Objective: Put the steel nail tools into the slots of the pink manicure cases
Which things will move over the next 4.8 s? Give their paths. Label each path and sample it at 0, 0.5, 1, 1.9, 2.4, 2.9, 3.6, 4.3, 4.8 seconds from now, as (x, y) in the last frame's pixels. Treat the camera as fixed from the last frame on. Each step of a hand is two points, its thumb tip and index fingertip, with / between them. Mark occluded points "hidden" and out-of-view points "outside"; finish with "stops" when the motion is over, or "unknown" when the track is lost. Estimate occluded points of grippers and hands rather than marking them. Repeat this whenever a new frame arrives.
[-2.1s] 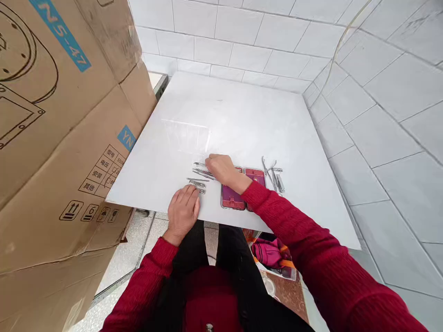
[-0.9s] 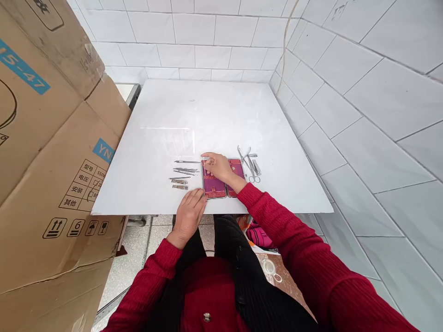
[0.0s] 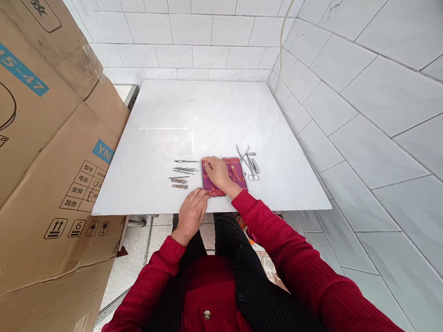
flat steel nail tool: (185, 170) (185, 170) (185, 170) (185, 170) (185, 170) hidden hidden (183, 170) (204, 162)
right hand: (207, 164)/(200, 161) (207, 164)/(200, 161) (207, 166)/(201, 164) (207, 166)/(202, 166) (207, 167)/(202, 166) (186, 171)/(189, 175) (188, 171)/(189, 175) (187, 171)/(185, 172) (204, 166)/(199, 154)

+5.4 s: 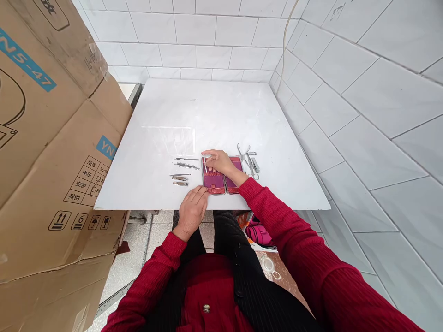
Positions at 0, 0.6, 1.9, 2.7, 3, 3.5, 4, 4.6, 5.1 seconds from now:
slim steel cuticle tool: (187, 165) (187, 165) (187, 165) (187, 165) (187, 165) (184, 165) (194, 161) (208, 165) (208, 168)
right hand: (205, 164)/(200, 155) (211, 160)/(203, 158) (215, 169)/(205, 167) (198, 166)/(195, 170) (189, 163)/(189, 167) (190, 165)/(189, 169) (194, 164)/(190, 158) (207, 162)/(203, 153) (210, 161)/(203, 160)

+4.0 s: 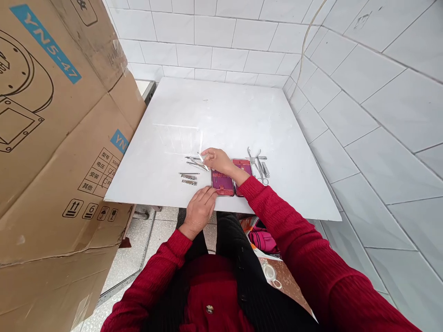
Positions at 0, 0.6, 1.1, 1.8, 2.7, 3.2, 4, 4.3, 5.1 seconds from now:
slim steel cuticle tool: (204, 160) (216, 165) (216, 168) (217, 171) hidden hidden hidden hidden hidden
thin steel nail pick: (189, 173) (189, 173) (189, 173) (189, 173) (189, 173) (189, 173) (188, 174) (196, 166) (219, 165)
right hand: (204, 163)/(200, 157) (217, 162)/(214, 153) (220, 161)/(213, 160) (220, 163)/(213, 162) (191, 172)/(193, 174) (193, 172)/(192, 174) (191, 175)/(191, 173) (198, 168)/(197, 171) (219, 163)/(215, 155)

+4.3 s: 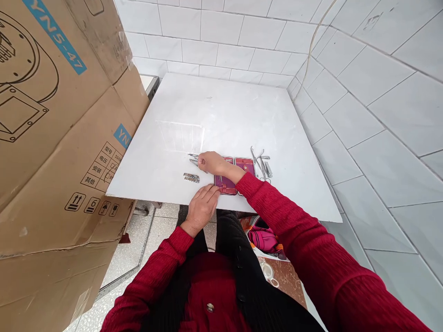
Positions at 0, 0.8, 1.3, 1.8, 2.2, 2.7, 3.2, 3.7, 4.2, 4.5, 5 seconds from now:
thin steel nail pick: (199, 163) (221, 164) (222, 164) (222, 168) (222, 171) hidden hidden hidden (222, 171) stops
thin steel nail tool: hidden (199, 160) (199, 160) (199, 160) (199, 160) (199, 160) (198, 160) (218, 158) (223, 163) (223, 166) (223, 170)
right hand: (201, 166)/(200, 169) (222, 161)/(218, 153) (227, 157)/(219, 157) (228, 161)/(220, 161) (228, 162)/(221, 163) (209, 165)/(208, 169) (201, 166)/(201, 167) (220, 162)/(215, 155) (224, 161)/(220, 151) (227, 159)/(221, 157) (228, 161)/(222, 163)

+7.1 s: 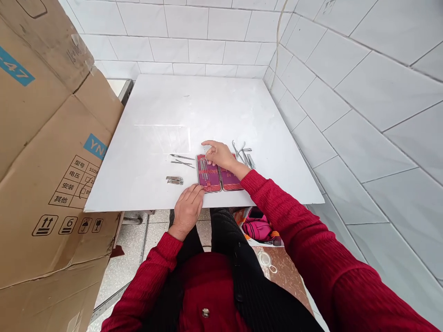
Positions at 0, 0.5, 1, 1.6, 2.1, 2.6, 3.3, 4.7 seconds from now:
slender steel manicure stick: (208, 155) (209, 158) (209, 163) (208, 166) (208, 169) hidden hidden (209, 170)
flat steel cuticle pusher: (182, 163) (182, 163) (182, 163) (182, 163) (182, 163) (182, 163) (181, 164) (210, 159)
right hand: (208, 158)/(201, 146) (212, 160)/(205, 150) (211, 161)/(206, 161) (211, 163)/(205, 164) (210, 162)/(205, 163) (197, 160)/(195, 165) (186, 162)/(185, 166) (209, 160)/(204, 150)

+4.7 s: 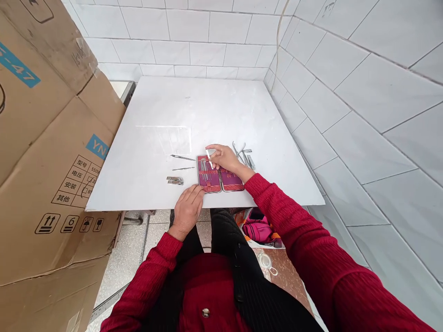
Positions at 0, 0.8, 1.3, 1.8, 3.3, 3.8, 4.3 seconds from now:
flat steel cuticle pusher: (210, 160) (211, 165) (211, 169) hidden (212, 171) stops
thin steel pick: (183, 169) (183, 169) (183, 169) (183, 169) (211, 158) (211, 163) (213, 167)
right hand: (209, 161)/(204, 150) (214, 155)/(208, 156) (215, 159)/(208, 161) (188, 165)/(187, 168) (212, 157)/(209, 149) (214, 155)/(209, 155) (216, 158)/(209, 159)

